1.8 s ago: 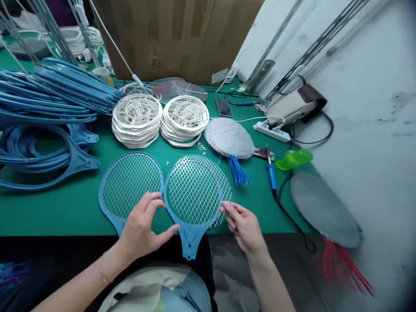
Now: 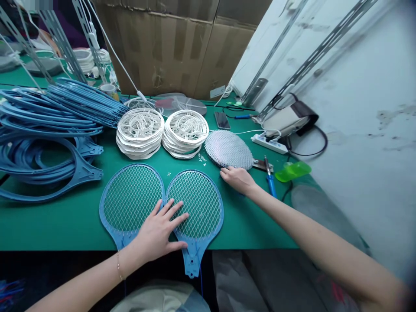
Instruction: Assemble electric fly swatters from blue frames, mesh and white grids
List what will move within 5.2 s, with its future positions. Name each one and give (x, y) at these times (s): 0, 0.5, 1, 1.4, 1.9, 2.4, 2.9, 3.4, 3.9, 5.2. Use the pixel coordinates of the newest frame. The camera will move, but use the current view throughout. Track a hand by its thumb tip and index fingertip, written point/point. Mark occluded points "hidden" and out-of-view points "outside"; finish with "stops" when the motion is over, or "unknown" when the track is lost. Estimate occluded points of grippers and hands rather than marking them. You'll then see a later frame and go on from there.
white lightning-bolt grid: hidden hidden (139, 124) (119, 81) outside (51, 176) (133, 204) (137, 201) (140, 200) (135, 197)
white lightning-bolt grid: hidden hidden (186, 127) (188, 128) (189, 121) (198, 148) (194, 207) stops
left hand: (188, 246)/(189, 215) (175, 202)/(175, 175) (132, 141)/(138, 139) (94, 87)/(101, 80) outside (13, 258)/outside (102, 254)/(114, 249) (125, 188)/(128, 175) (132, 181)/(135, 177) (125, 233)/(131, 189)
right hand: (224, 175)/(222, 178) (219, 180)/(219, 185) (186, 145)/(186, 145) (183, 141)/(184, 140) (182, 139)/(183, 139) (197, 175)/(186, 171) (153, 168)/(152, 167) (151, 173)/(149, 174) (141, 166)/(140, 169) (132, 235)/(133, 233)

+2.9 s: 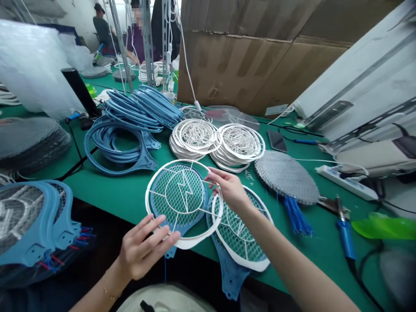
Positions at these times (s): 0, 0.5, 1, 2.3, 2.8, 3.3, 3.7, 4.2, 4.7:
white lightning-bolt grid: (184, 199) (180, 198) (180, 198) (181, 193) stops
white lightning-bolt grid: (242, 227) (242, 227) (242, 227) (242, 227) (242, 227) (242, 219) (241, 221) (238, 221) (236, 222)
left hand: (161, 234)/(176, 234) (180, 183)/(182, 172) (181, 178)/(183, 175) (172, 223)/(180, 185) (172, 227)/(184, 182) (220, 220)/(221, 189) (251, 215)/(239, 196) (258, 217)/(240, 199) (261, 214)/(242, 201)
right hand: (211, 172)/(205, 170) (198, 175)/(195, 176) (189, 166)/(187, 169) (176, 228)/(176, 226) (173, 226)/(177, 226) (250, 191)/(250, 185) (250, 186)/(244, 187) (254, 189)/(248, 191) (252, 191)/(246, 194)

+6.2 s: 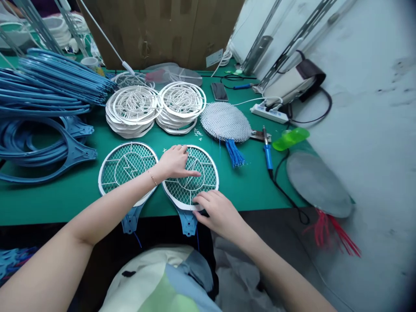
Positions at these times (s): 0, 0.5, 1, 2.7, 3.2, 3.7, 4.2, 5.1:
fine mesh with red lead: hidden hidden hidden (316, 180) (332, 184) (220, 178) (188, 177) (190, 178)
left hand: (204, 174)/(188, 159) (190, 209)/(198, 165) (190, 209)/(199, 162) (175, 193)/(182, 170) (175, 192)/(182, 167) (163, 152)/(173, 153) (162, 164)/(164, 153) (196, 191)/(195, 163)
right hand: (196, 212)/(197, 211) (193, 208)/(196, 211) (193, 209)/(198, 210) (330, 191)/(350, 198) (379, 188)/(372, 194) (231, 165)/(229, 166) (203, 172)/(209, 175) (204, 173)/(209, 177)

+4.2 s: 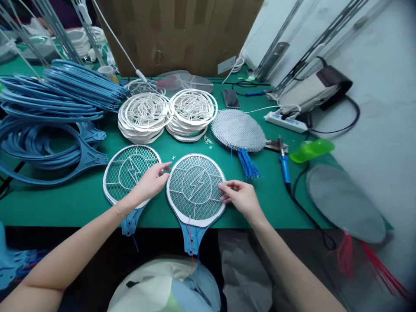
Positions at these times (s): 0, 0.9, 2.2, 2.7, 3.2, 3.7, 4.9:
blue soldering iron: (284, 165) (284, 165) (284, 165) (285, 162) (312, 150) (232, 162) (219, 162)
left hand: (171, 172)/(173, 161) (205, 203)/(205, 173) (207, 204)/(211, 179) (207, 212)/(211, 179) stops
right hand: (214, 183)/(220, 186) (215, 185)/(219, 189) (292, 201)/(281, 199) (283, 171)/(287, 171) (314, 169)/(317, 158) (242, 169)/(238, 160) (227, 166)/(224, 160)

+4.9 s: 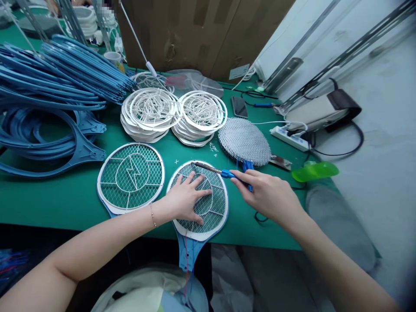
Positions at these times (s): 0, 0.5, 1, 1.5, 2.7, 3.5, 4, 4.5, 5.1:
blue soldering iron: (225, 173) (224, 175) (223, 173) (281, 233) (266, 265) (263, 254) (261, 252) (309, 193) (290, 190)
right hand: (234, 180)/(231, 172) (231, 180)/(227, 178) (229, 181)/(230, 182) (292, 245)/(280, 232) (283, 275)/(268, 259) (280, 264)/(260, 248) (275, 258)/(256, 243) (310, 204)/(308, 196) (189, 275)/(182, 264)

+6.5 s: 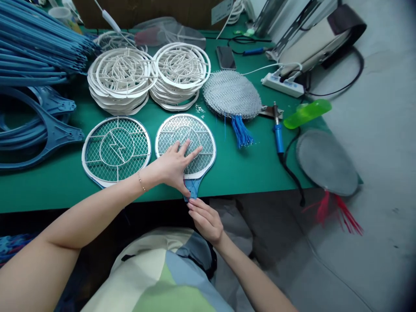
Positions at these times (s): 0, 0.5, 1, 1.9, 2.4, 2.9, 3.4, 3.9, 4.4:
left hand: (190, 196)/(202, 148) (189, 198)/(201, 149) (196, 189)/(201, 144) (195, 193)/(202, 145) (134, 174)/(150, 141) (125, 183)/(135, 157) (135, 193)/(133, 156) (139, 199)/(137, 157) (86, 207)/(75, 180)
right hand: (192, 215)/(186, 213) (190, 215)/(188, 213) (200, 207)/(197, 201) (190, 219)/(187, 209) (196, 196)/(194, 198) (150, 207)/(133, 200) (140, 208)/(135, 214) (141, 211)/(134, 215) (169, 149)/(176, 140)

